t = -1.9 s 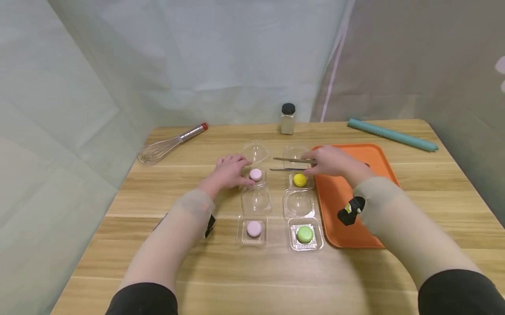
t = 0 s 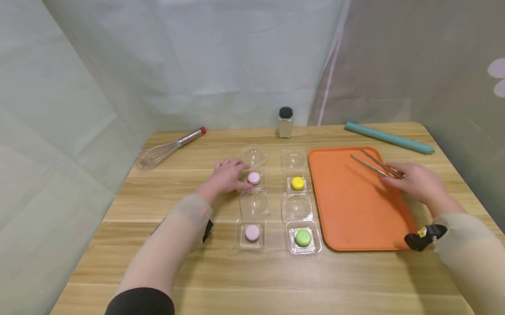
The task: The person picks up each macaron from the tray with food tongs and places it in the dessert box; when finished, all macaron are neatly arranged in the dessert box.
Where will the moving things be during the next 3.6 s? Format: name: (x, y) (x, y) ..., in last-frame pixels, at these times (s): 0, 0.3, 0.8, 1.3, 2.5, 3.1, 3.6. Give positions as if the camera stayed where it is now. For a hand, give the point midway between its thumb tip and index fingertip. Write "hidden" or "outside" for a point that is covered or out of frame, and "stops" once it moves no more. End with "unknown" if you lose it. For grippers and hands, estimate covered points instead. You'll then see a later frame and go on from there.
metal food tongs: (388, 175) (399, 180) (415, 188) (418, 194) (421, 198) stops
left hand: (243, 177) (243, 177) (243, 177) (243, 177) (243, 177) (246, 167) (261, 159)
right hand: (375, 172) (382, 172) (399, 177) (401, 181) (409, 169) (369, 153) (330, 155)

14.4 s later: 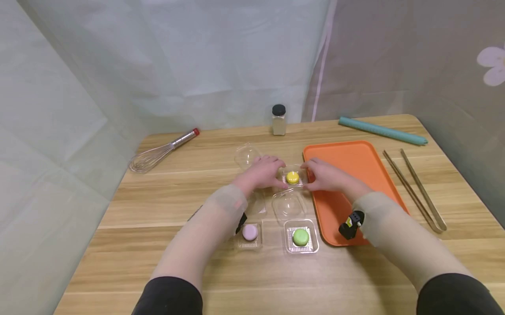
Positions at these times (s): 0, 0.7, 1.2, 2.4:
left hand: (279, 177) (279, 177) (278, 174) (249, 159)
right hand: (294, 178) (293, 175) (293, 173) (278, 162)

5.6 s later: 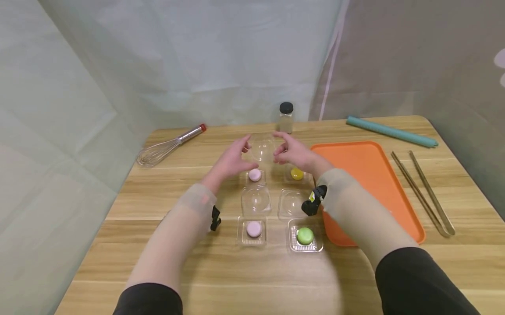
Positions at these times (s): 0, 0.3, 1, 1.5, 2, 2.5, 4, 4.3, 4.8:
clear plastic dessert box lid: (262, 147) (260, 149) (262, 154) (262, 155) (260, 155) (260, 156) (254, 171) stops
left hand: (246, 150) (246, 152) (249, 155) (250, 156) (248, 152) (245, 153) (239, 170) stops
right hand: (264, 145) (261, 145) (264, 149) (263, 151) (262, 149) (261, 151) (250, 168) stops

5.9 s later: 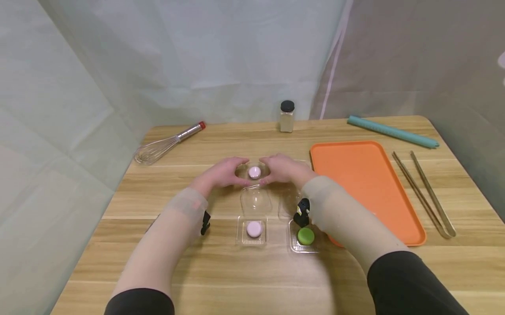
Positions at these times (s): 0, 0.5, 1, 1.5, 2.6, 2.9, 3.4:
right hand: (251, 171) (251, 171) (251, 169) (258, 172) (258, 198) (257, 198) (254, 194)

